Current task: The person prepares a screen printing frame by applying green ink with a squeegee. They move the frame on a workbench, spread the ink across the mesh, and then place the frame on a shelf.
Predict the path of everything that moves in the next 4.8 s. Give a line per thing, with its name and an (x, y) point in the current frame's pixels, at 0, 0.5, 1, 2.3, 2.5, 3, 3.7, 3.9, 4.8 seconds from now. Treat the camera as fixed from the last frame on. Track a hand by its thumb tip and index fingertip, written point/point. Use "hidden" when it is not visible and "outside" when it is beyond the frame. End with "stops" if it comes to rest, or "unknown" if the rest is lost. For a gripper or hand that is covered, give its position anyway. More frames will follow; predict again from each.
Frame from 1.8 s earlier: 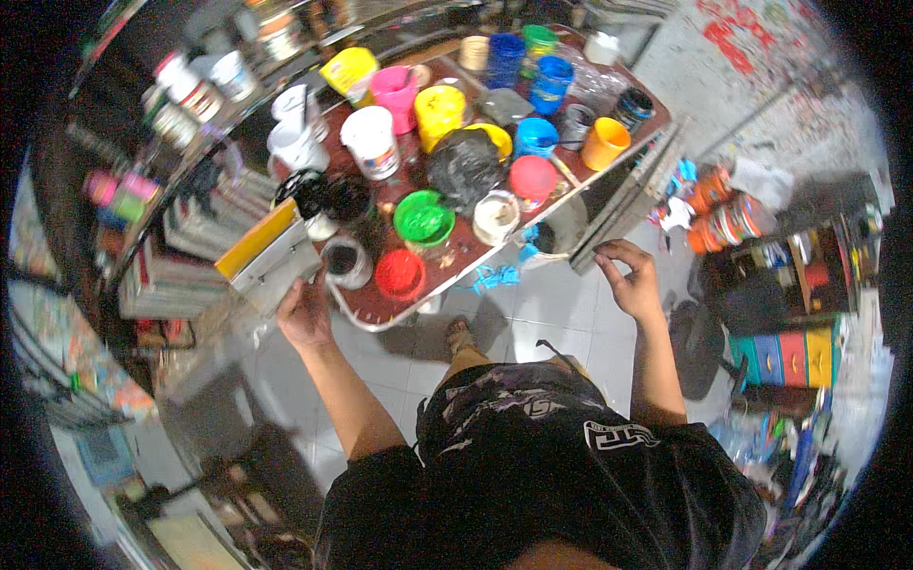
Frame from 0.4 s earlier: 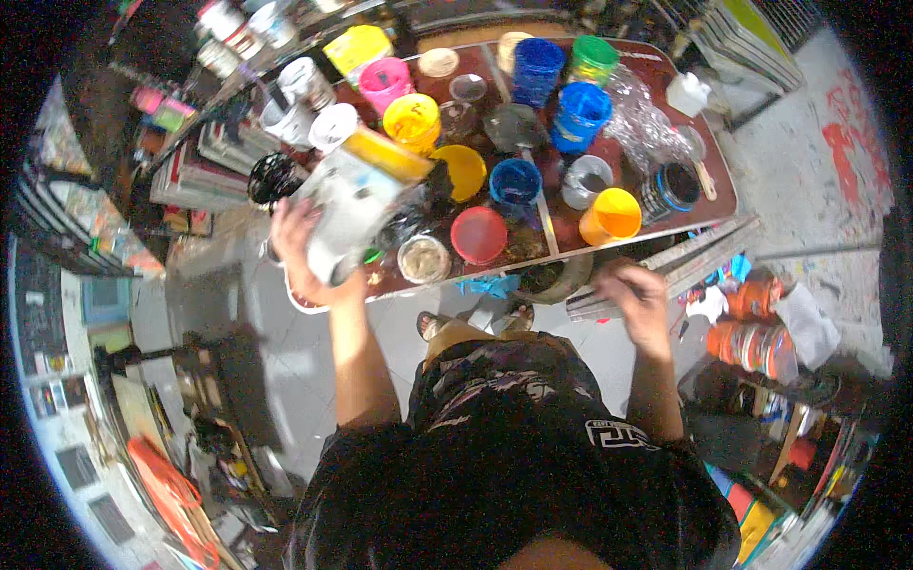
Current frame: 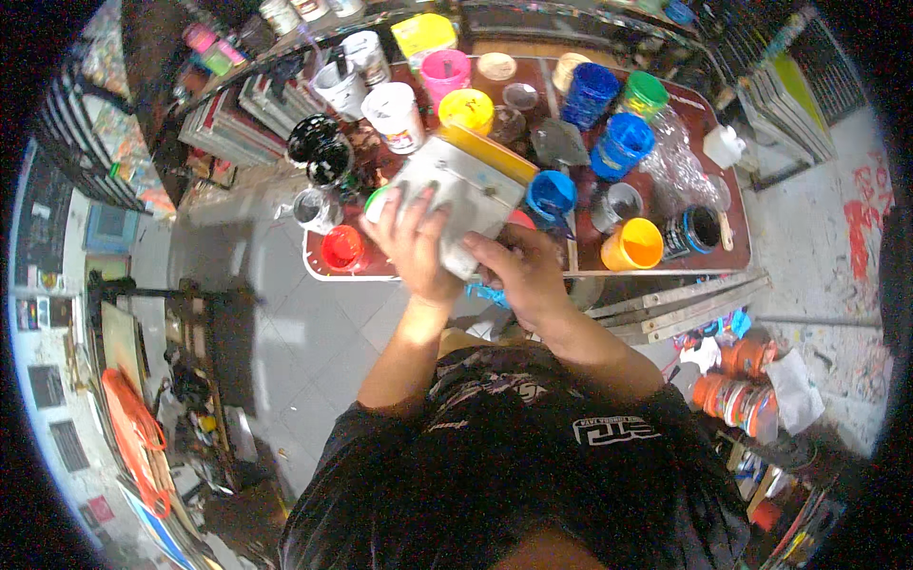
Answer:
metal squeegee with yellow blade: (459, 194) (477, 207) (355, 206) (539, 35) (550, 41) (554, 46) (551, 54) (546, 55) (530, 69)
left hand: (463, 228)/(441, 207) (414, 228)/(439, 208) (347, 236)/(340, 218) (535, 43)/(527, 35) (533, 50)/(530, 42) (542, 59)/(536, 49) (529, 63)/(529, 56) (521, 61)/(522, 59) (522, 55)/(516, 55)
right hand: (470, 250)/(462, 246) (508, 248)/(507, 235) (607, 242)/(607, 247) (669, 308)/(672, 305) (691, 329)/(695, 326) (712, 322)/(714, 321) stops

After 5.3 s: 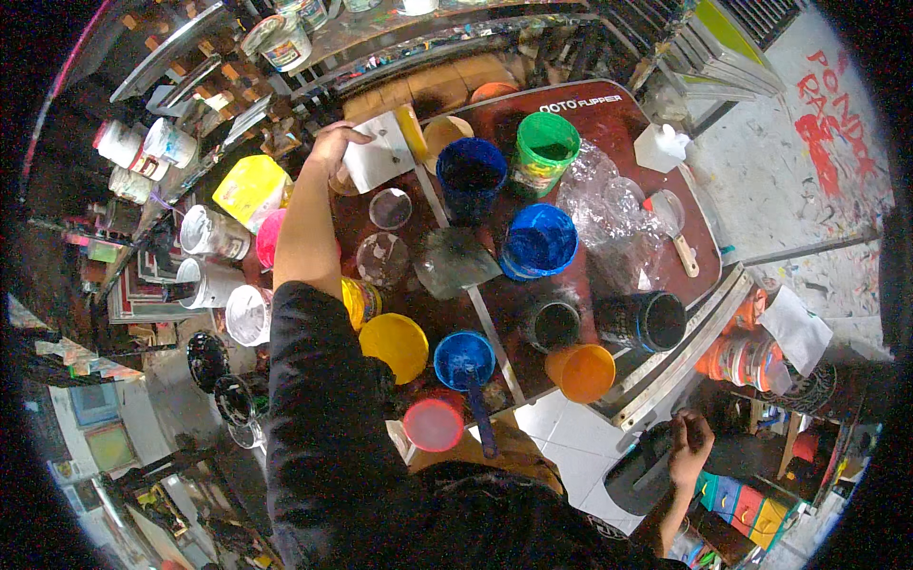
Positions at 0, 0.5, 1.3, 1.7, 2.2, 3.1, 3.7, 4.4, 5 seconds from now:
metal squeegee with yellow blade: (384, 148) (388, 169) (398, 204) (240, 136) (219, 122) (239, 89) (242, 90) (241, 87) hidden
left hand: (362, 140)/(361, 128) (377, 145)/(380, 149) (351, 189)/(372, 147) (174, 272)/(186, 244) (188, 508)/(188, 498) (241, 541)/(241, 532) (259, 541)/(258, 533) (255, 534)/(256, 530) outside
right hand: (682, 421)/(681, 419) (678, 431)/(691, 421) (482, 283)/(480, 244) (292, 163)/(302, 135) (260, 94)/(240, 87) (269, 82)/(258, 72) (278, 76)/(266, 64) (315, 81)/(317, 72) (384, 327)/(390, 313)

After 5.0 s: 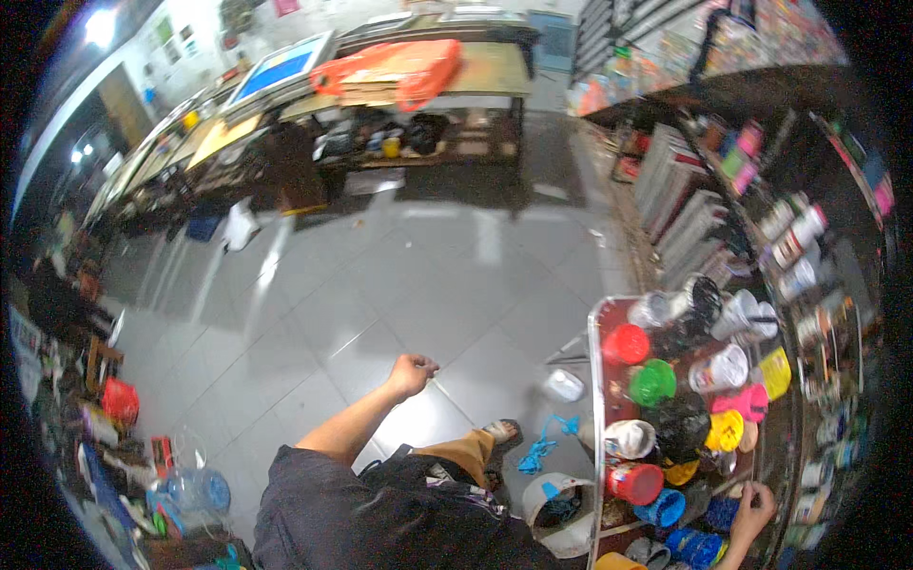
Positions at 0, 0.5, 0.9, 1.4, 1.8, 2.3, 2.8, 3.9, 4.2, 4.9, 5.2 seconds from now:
screen printing frame with blue ink: (281, 71) (281, 71) (281, 71) (281, 71) (281, 71) (275, 80) (277, 81) (267, 86) (179, 232) (209, 557) outside
left hand: (434, 365)/(431, 372) (278, 495)/(272, 492) (246, 403)/(249, 411) (226, 302)/(228, 309) (195, 149)/(196, 150) (237, 106)/(234, 115) (237, 109)/(232, 116) (245, 77)/(251, 75) (242, 150)/(250, 148) (291, 518)/(316, 514) outside
right hand: (751, 486)/(752, 488) (456, 337)/(462, 333) (323, 246)/(331, 243) (308, 148)/(311, 149) (315, 69)/(320, 70) (322, 67)/(333, 72) (321, 70)/(334, 71) (255, 123)/(262, 134) (162, 332)/(168, 360) (179, 542)/(179, 539) outside

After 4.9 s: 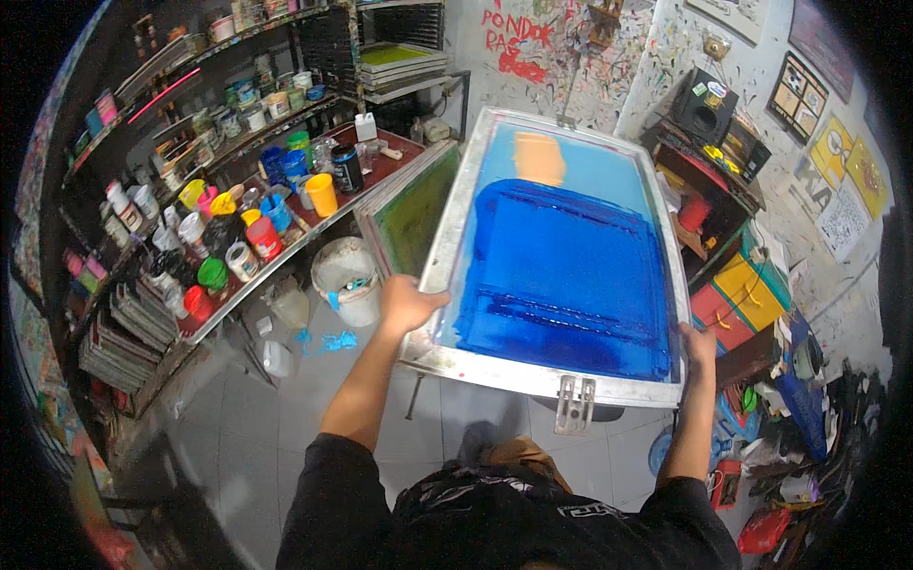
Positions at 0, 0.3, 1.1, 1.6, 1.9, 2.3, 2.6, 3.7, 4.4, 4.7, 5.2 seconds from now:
screen printing frame with blue ink: (561, 256) (548, 173) (452, 73) (443, 61) (443, 59) (447, 58) (447, 59) (434, 46) (426, 46) (422, 45) (425, 31)
left hand: (434, 300)/(411, 299) (461, 209)/(439, 214) (398, 116)/(386, 125) (400, 99)/(389, 108) (405, 99)/(395, 110) (410, 92)/(400, 98) (410, 93)/(402, 100) (400, 82)/(391, 92) (375, 81)/(366, 91) (377, 79)/(365, 90) (368, 72)/(369, 87)
right hand: (672, 319)/(676, 328) (654, 248)/(658, 255) (533, 104)/(542, 110) (512, 87)/(520, 90) (500, 83)/(508, 84) (492, 82)/(501, 86) (489, 80)/(498, 85) (474, 66)/(480, 68) (454, 60)/(462, 58) (450, 76)/(447, 60) (450, 68)/(445, 64)

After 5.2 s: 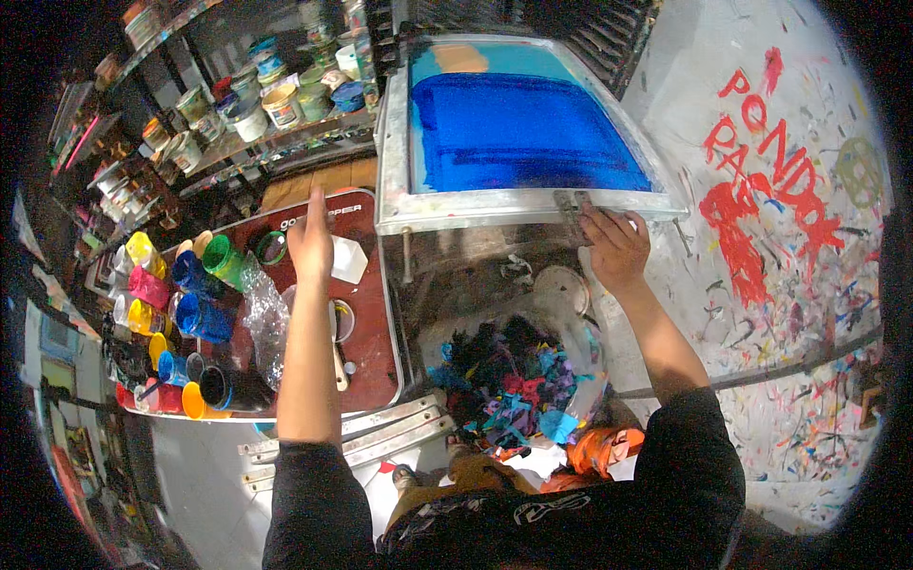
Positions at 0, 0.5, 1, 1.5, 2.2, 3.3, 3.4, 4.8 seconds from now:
screen printing frame with blue ink: (516, 123) (411, 137) (393, 120) (400, 117) (373, 176) (355, 148) (355, 148) hidden
left hand: (325, 190)/(334, 224) (381, 361)/(370, 356) (401, 377)/(385, 368) (400, 385)/(385, 374) (379, 409)/(361, 395) (297, 521)/(298, 523) (302, 530)/(304, 532) outside
right hand: (594, 235)/(587, 218) (563, 181)/(552, 160) (549, 136)/(541, 115) (537, 134)/(536, 115) (546, 114)/(542, 96) (569, 429)/(574, 416) (556, 427)/(560, 414) (190, 516)/(190, 510)

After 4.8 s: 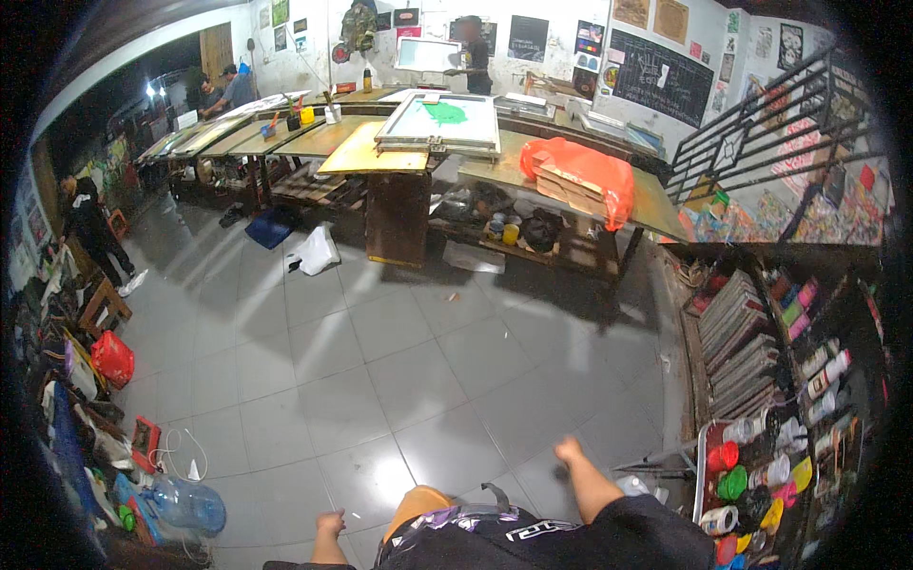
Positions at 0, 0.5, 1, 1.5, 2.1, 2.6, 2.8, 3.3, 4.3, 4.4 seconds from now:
screen printing frame with green ink: (442, 120) (442, 120) (442, 120) (442, 120) (454, 120) (458, 133) (458, 131) (441, 120) (434, 202) (441, 213)
left hand: (348, 505)/(348, 515) (312, 415)/(311, 425) (340, 169)/(339, 170) (386, 129)/(384, 127) (409, 136)/(399, 139) (407, 136)/(401, 139) (404, 137)/(400, 139) (385, 130)/(380, 131) (343, 220)/(342, 217) (347, 236)/(346, 232)
right hand: (562, 454)/(566, 452) (521, 139)/(525, 135) (571, 88)/(583, 87) (571, 89)/(585, 91) (511, 124)/(526, 129) (510, 136)/(521, 141) (508, 131)/(521, 137) (497, 116)/(509, 119) (505, 208)/(519, 211) (519, 231)/(533, 235)

